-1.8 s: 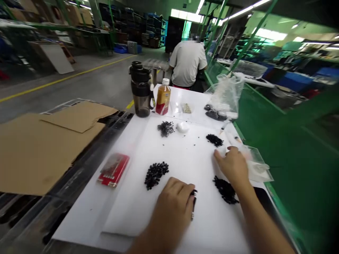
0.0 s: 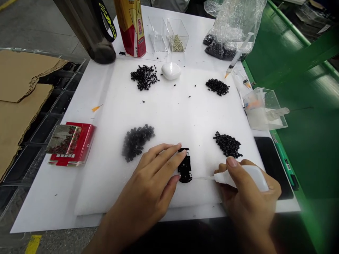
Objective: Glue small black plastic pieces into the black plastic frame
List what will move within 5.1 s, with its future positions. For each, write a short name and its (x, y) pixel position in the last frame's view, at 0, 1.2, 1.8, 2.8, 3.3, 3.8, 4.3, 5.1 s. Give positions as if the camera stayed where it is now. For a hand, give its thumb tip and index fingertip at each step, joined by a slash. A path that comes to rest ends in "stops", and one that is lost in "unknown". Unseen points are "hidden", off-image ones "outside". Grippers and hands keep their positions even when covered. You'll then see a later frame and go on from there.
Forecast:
white glue bottle with thin nozzle: (245, 178) (237, 179) (249, 121) (208, 109) stops
left hand: (174, 173)/(188, 154) (174, 172)/(186, 152) (172, 172)/(186, 152) (165, 170)/(181, 155) (189, 185)/(200, 196) (191, 202)/(199, 215) (167, 174)/(184, 154) (170, 175)/(184, 159)
right hand: (226, 161)/(230, 172) (217, 159)/(226, 174) (244, 115)/(242, 114) (221, 92)/(219, 94) unknown

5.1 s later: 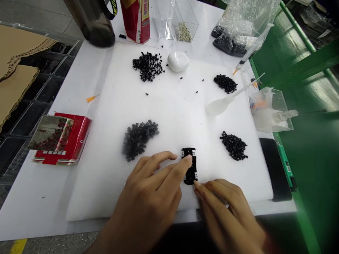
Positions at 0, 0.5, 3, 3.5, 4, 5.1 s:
small black plastic piece: hidden hidden hidden hidden (197, 199) (187, 182)
left hand: (176, 176)/(192, 160) (152, 187)/(172, 177) (195, 226)/outside (190, 206)/(193, 233) (184, 195)/(198, 197) (176, 187)/(192, 184)
right hand: (206, 193)/(198, 185) (202, 173)/(194, 166) unknown

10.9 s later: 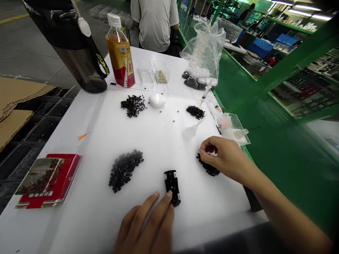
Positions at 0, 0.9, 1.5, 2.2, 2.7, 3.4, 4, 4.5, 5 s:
small black plastic piece: hidden hidden hidden hidden hidden hidden (183, 181) (184, 182) (171, 205)
left hand: (161, 220)/(175, 208) (161, 220)/(175, 209) (162, 215)/(172, 196) (165, 216)/(171, 195) (164, 219)/(171, 197) (162, 227)/(171, 204) (164, 222)/(175, 203) (157, 220)/(172, 195) (152, 211)/(167, 186)
right hand: (202, 154)/(203, 158) (198, 188)/(196, 191) (187, 207)/(181, 204) (194, 208)/(180, 202) (195, 209)/(180, 204) (138, 169)/(137, 169) (188, 185)/(187, 185) (190, 186)/(187, 186) (179, 212)/(171, 207)

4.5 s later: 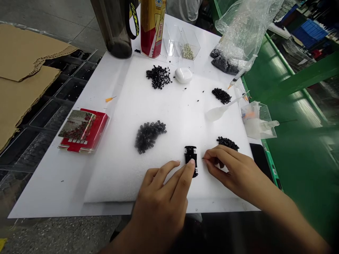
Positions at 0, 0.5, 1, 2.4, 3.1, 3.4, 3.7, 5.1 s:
white glue bottle with thin nozzle: (215, 114) (215, 114) (215, 114) (257, 167) (252, 169) (253, 170) (253, 171) (264, 173)
small black plastic piece: (203, 158) (189, 175) hidden hidden hidden hidden hidden hidden
left hand: (178, 183)/(195, 164) (174, 174)/(191, 155) (175, 177)/(192, 158) (192, 171)/(200, 164) (195, 165)/(199, 163) (195, 165)/(202, 153) (196, 165)/(201, 157) (193, 168)/(201, 156)
right hand: (209, 162)/(206, 161) (196, 181)/(190, 176) (209, 198)/(191, 179) (255, 152)/(258, 172) (242, 151)/(243, 168) (244, 151)/(245, 167) (244, 152)/(245, 170) (255, 156)/(264, 182)

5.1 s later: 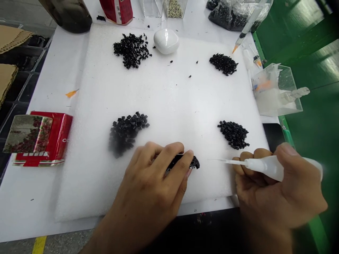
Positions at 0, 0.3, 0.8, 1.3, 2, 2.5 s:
white glue bottle with thin nozzle: (283, 168) (275, 167) (264, 166) (262, 166) (275, 159) (274, 181)
black plastic frame: (183, 162) (182, 164) (184, 169) (184, 170) (179, 166) (180, 167)
small black plastic piece: hidden hidden (196, 164) (196, 164) (204, 166) hidden
left hand: (185, 169)/(195, 152) (176, 172)/(192, 155) (177, 180)/(193, 179) (178, 182)/(193, 179) (182, 178)/(191, 169) (194, 173)/(195, 174)
right hand: (271, 147)/(284, 181) (258, 147)/(267, 176) (245, 147)/(249, 158) (242, 147)/(243, 157) (267, 139)/(273, 165) (263, 161)/(275, 189)

